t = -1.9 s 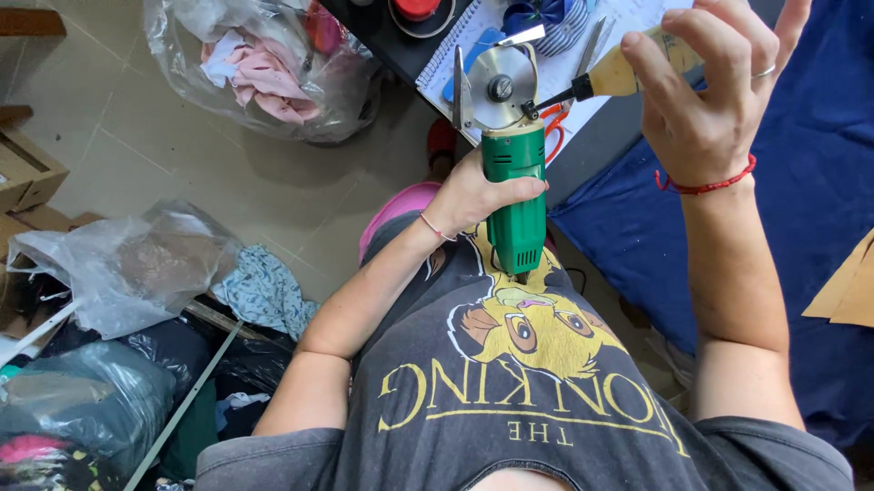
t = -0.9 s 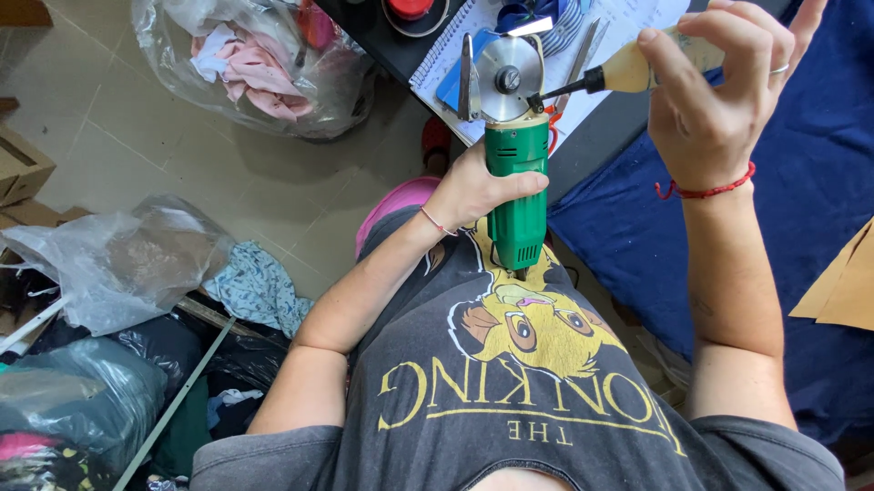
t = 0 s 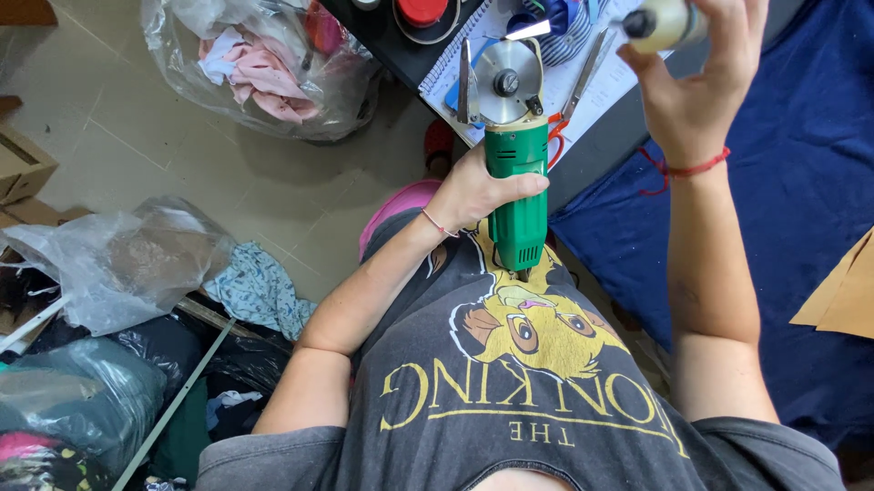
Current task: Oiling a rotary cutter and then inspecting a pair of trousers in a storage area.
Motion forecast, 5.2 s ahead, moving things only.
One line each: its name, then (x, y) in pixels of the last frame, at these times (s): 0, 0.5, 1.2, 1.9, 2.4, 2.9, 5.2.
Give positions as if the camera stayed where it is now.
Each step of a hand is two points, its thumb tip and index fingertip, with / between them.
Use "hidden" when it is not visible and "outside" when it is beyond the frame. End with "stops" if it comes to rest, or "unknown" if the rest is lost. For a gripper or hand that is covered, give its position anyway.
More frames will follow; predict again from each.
green electric rotary cutter: (515, 158) (496, 168) (735, 295) (854, 435) (848, 437) (797, 405) (801, 399)
oil bottle with black nozzle: (665, 20) outside outside stops
large brown paper pattern: hidden hidden (820, 289) (820, 289) (820, 289) (853, 311) (694, 225)
left hand: (541, 182)/(535, 167) (538, 202)/(528, 170) (698, 308)/(669, 268) (803, 432)/(795, 380) (796, 327)/(786, 297) (834, 304)/(824, 292) unknown
right hand: (630, 28)/outside outside (656, 320)/(628, 265) (793, 416)/(779, 371) (823, 418)/(805, 403) (793, 403)/(777, 399) (736, 295)/(752, 299)

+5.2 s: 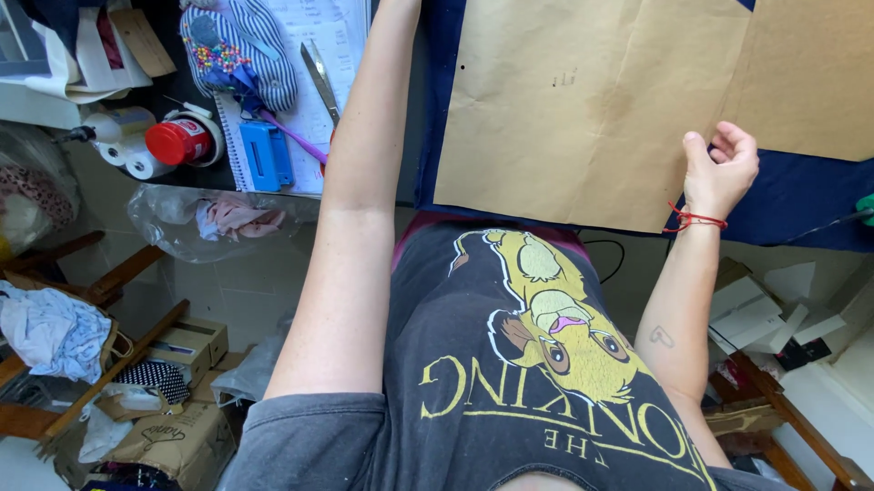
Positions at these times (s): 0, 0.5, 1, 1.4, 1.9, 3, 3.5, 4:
large brown paper pattern: (594, 95) (587, 99) (579, 116) (572, 132) (564, 150) (580, 102) (563, 110) (572, 130)
right hand: (692, 136)/(720, 126) (691, 131)/(726, 112) (690, 130)/(726, 107) (689, 126)/(724, 106) (682, 136)/(721, 113) (676, 136)/(696, 122) (672, 130)/(688, 110) (681, 132)/(696, 111)

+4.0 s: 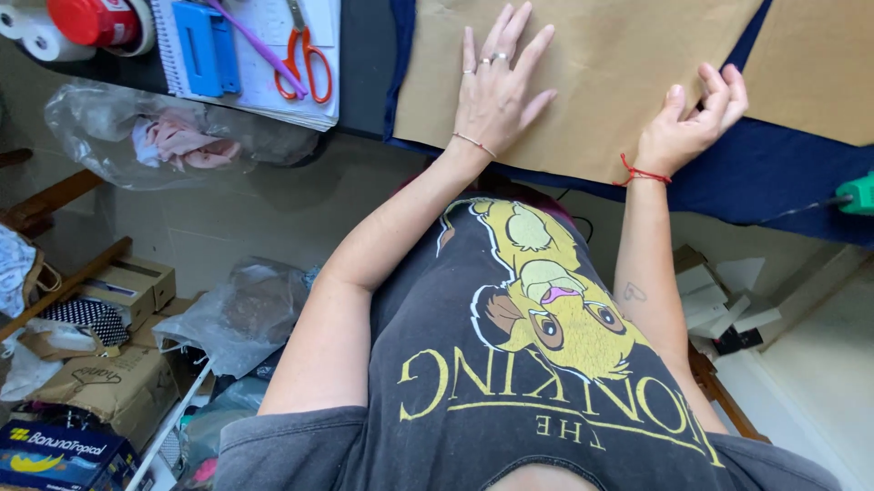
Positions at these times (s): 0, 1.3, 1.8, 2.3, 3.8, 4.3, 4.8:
large brown paper pattern: (567, 75) hidden outside outside (571, 78) (574, 85) (571, 89)
navy blue fabric: (765, 170) hidden hidden (771, 187) stops
right hand: (680, 93)/(701, 68) outside unknown

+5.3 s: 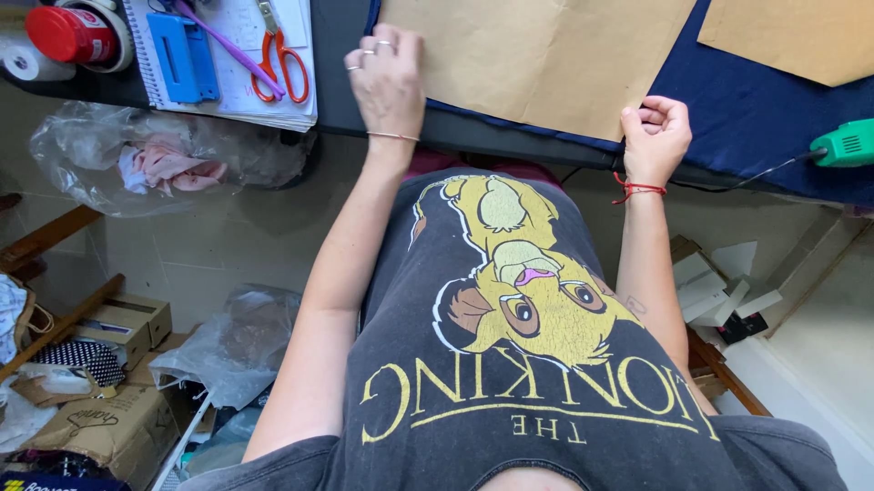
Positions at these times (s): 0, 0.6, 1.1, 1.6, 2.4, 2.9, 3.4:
large brown paper pattern: (539, 57) outside stops
left hand: (398, 57)/(407, 48) (512, 108)/(490, 28) (507, 109)/(479, 22) (447, 107)/(406, 34) outside unknown
right hand: (629, 108)/(647, 102) (561, 7)/outside outside outside outside outside outside

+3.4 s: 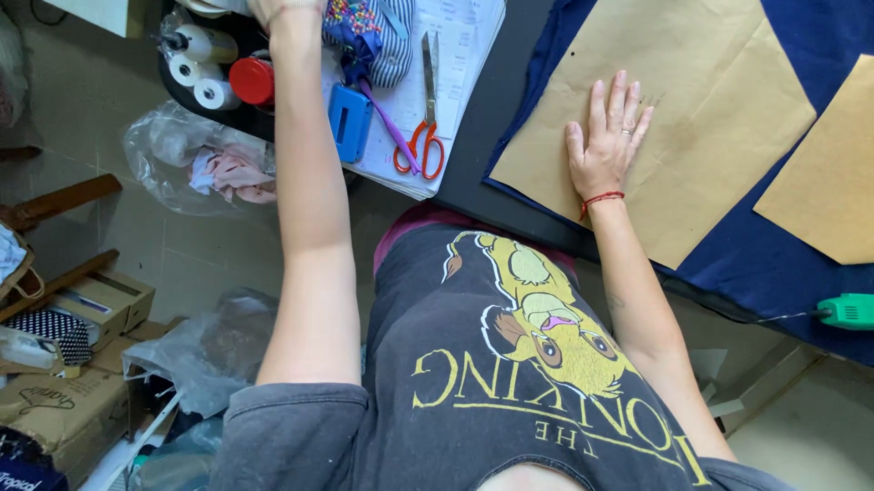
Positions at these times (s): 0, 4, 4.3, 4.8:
small green chalk: hidden hidden (790, 66) (834, 145)
right hand: (567, 125)/(593, 86) outside (793, 70)/(794, 61) (835, 150)/(836, 144)

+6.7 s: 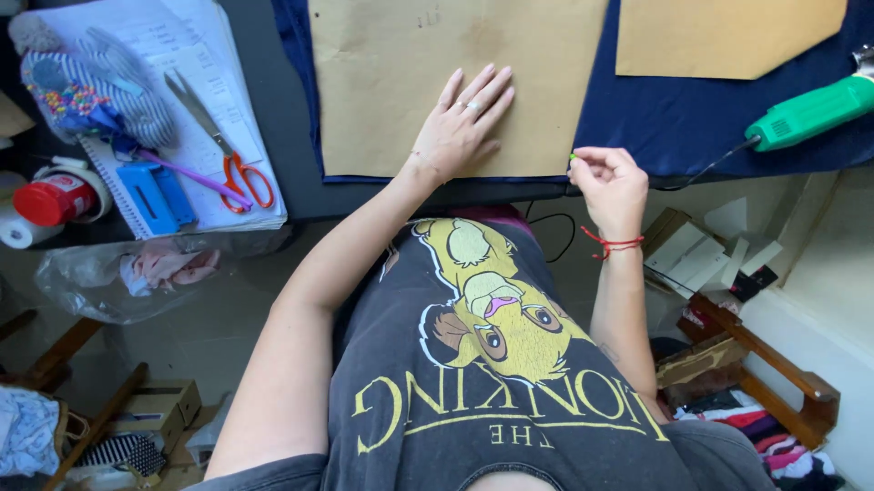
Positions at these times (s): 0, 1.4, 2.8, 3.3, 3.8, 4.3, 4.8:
green electric rotary cutter: (822, 109) (822, 109) (818, 120) (788, 145) (669, 204) (578, 273) (569, 264)
large brown paper pattern: (451, 75) (451, 75) (315, 119) (23, 252) (8, 146) (101, 130) (101, 130)
small green chalk: (572, 158) (453, 200) (596, 156) stops
left hand: (494, 140)/(509, 89) (313, 156)/(323, 157) (177, 222)/(180, 222) outside outside (424, 198)/(436, 197) (501, 207)/(530, 185)
right hand: (571, 162)/(572, 153) (493, 182)/(487, 183) (799, 96)/(839, 127) (782, 136)/(788, 141) (631, 221)/(658, 212) (538, 287)/(570, 266) (544, 270)/(579, 265)

